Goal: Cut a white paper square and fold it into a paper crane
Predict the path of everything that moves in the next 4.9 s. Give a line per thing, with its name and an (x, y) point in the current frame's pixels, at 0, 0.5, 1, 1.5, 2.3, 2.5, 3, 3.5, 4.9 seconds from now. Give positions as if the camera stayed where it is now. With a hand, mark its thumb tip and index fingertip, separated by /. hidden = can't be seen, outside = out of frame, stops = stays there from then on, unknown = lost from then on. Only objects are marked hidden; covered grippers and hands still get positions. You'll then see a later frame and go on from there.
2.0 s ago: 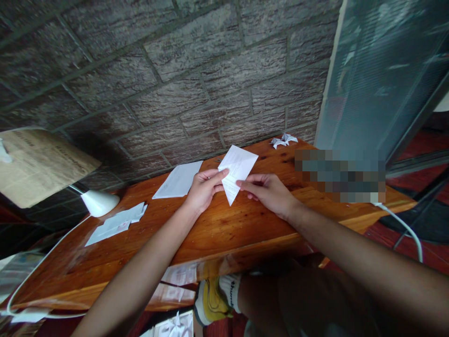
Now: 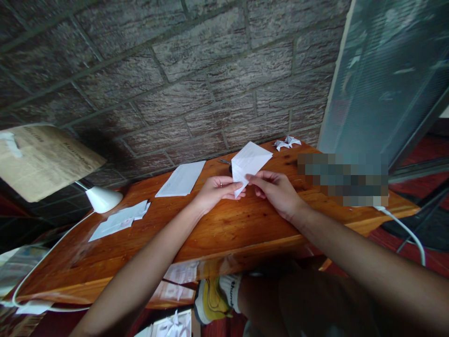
folded white paper: (248, 165) (251, 167) (251, 166) (256, 166) (257, 164) (259, 164) (245, 172) (244, 174) (240, 190)
left hand: (241, 184)/(245, 183) (243, 188)/(245, 186) (243, 189)/(245, 187) (243, 190)/(244, 188) (242, 188)/(244, 184) (241, 195)/(244, 183) (238, 180)/(242, 180) stops
right hand: (246, 174)/(250, 184) (247, 172)/(253, 183) (247, 171)/(252, 184) (248, 170)/(254, 183) (250, 170)/(255, 181) (253, 167)/(258, 179) (242, 181)/(248, 190) (240, 183)/(242, 181) (244, 181)/(242, 178)

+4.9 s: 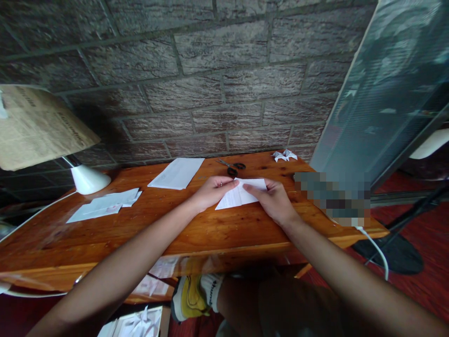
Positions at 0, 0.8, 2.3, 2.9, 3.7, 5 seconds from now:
left hand: (241, 182)/(240, 191) (238, 177)/(240, 179) (242, 183)/(241, 182) (243, 186)/(240, 180) (241, 187)/(241, 186) (240, 182)/(237, 181)
right hand: (245, 185)/(242, 182) (249, 190)/(236, 176) (241, 189)/(240, 185) (238, 195)/(239, 189) stops

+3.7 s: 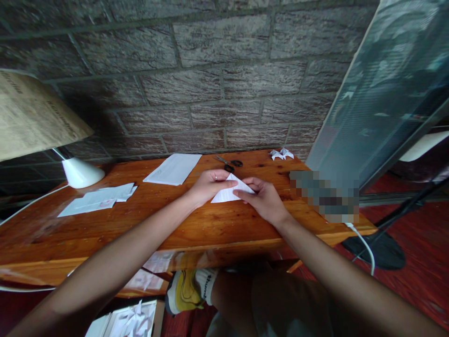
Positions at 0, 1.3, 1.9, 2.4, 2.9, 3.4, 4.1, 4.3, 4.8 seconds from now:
folded white paper: (232, 190) (233, 191) (233, 189) (235, 184) (242, 185) (239, 186) (237, 182) stops
left hand: (238, 184)/(238, 182) (237, 178)/(234, 177) (240, 181)/(238, 181) (235, 175)/(232, 175) (240, 184)/(238, 178) stops
right hand: (235, 192)/(237, 187) (235, 192)/(238, 183) (237, 190)/(241, 178) (237, 187)/(243, 175) (243, 179)/(241, 179) (239, 185)/(237, 184) (241, 183)/(236, 184) stops

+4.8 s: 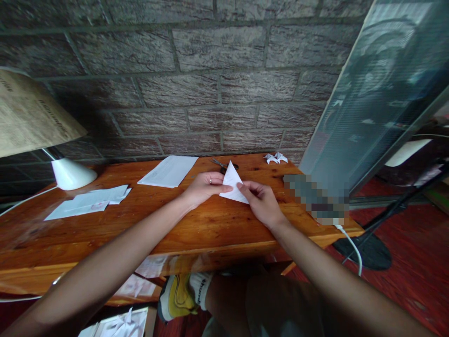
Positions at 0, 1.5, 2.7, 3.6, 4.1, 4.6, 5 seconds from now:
folded white paper: (232, 185) (229, 192) (234, 186) (240, 181) (240, 181) (235, 184) (232, 185)
left hand: (234, 189)/(233, 184) (225, 170)/(227, 167) (233, 177)/(232, 178) (235, 187)/(233, 188) (234, 186)/(234, 184) (228, 177)/(226, 168) (227, 171)/(227, 175)
right hand: (237, 186)/(232, 189) (233, 189)/(229, 187) (238, 184)/(234, 185) (244, 179)/(242, 179) (244, 179)/(242, 180) (237, 186)/(240, 192) (234, 188)/(237, 194)

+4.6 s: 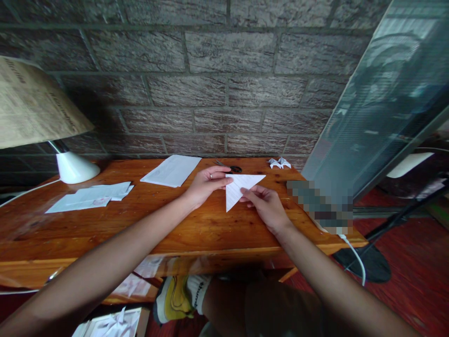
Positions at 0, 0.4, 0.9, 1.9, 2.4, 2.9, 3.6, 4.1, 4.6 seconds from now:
folded white paper: (239, 187) (237, 188) (235, 196) (231, 192) (231, 188) (233, 187) (233, 186) (233, 186) (231, 183)
left hand: (233, 180)/(231, 171) (232, 174)/(231, 178) (239, 185)/(237, 186) (234, 175)/(235, 178) (237, 182)/(235, 181) (239, 187)/(237, 185) (238, 190)/(237, 184) (236, 185)/(233, 176) (227, 170)/(229, 172)
right hand: (241, 189)/(243, 195) (239, 191)/(241, 198) (237, 195)/(236, 198) (239, 189)/(234, 200) (235, 194)/(232, 198) (238, 191)/(235, 198) (240, 190)/(238, 196) (236, 186)/(237, 193) (231, 182)/(230, 194)

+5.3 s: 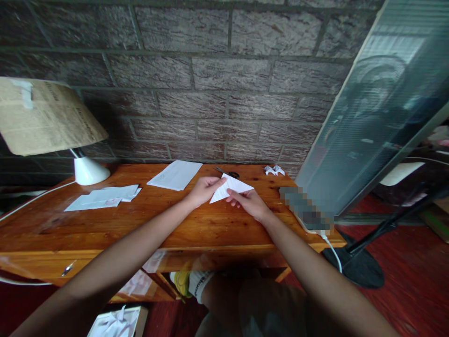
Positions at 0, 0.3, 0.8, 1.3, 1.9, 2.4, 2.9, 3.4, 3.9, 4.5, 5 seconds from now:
folded white paper: (229, 188) (229, 189) (238, 180) (242, 179) (230, 191) (228, 197) (233, 205) (231, 198) (224, 192) stops
left hand: (227, 179)/(223, 190) (228, 181)/(219, 193) (230, 183)/(226, 197) (231, 185)/(232, 191) (228, 183)/(229, 182) (230, 189)/(229, 186) (235, 198)/(232, 188) (233, 193)/(231, 186) (228, 192)/(227, 187) (228, 193)/(230, 188) (229, 192)/(231, 186)
right hand: (227, 190)/(226, 199) (227, 191)/(227, 201) (235, 183)/(232, 194) (240, 181)/(238, 189) (230, 193)/(230, 198) (243, 183)/(238, 186) (234, 194)/(232, 194) (230, 184)/(228, 186) (230, 197)/(230, 196) (229, 192)/(231, 193) (230, 187)/(231, 187)

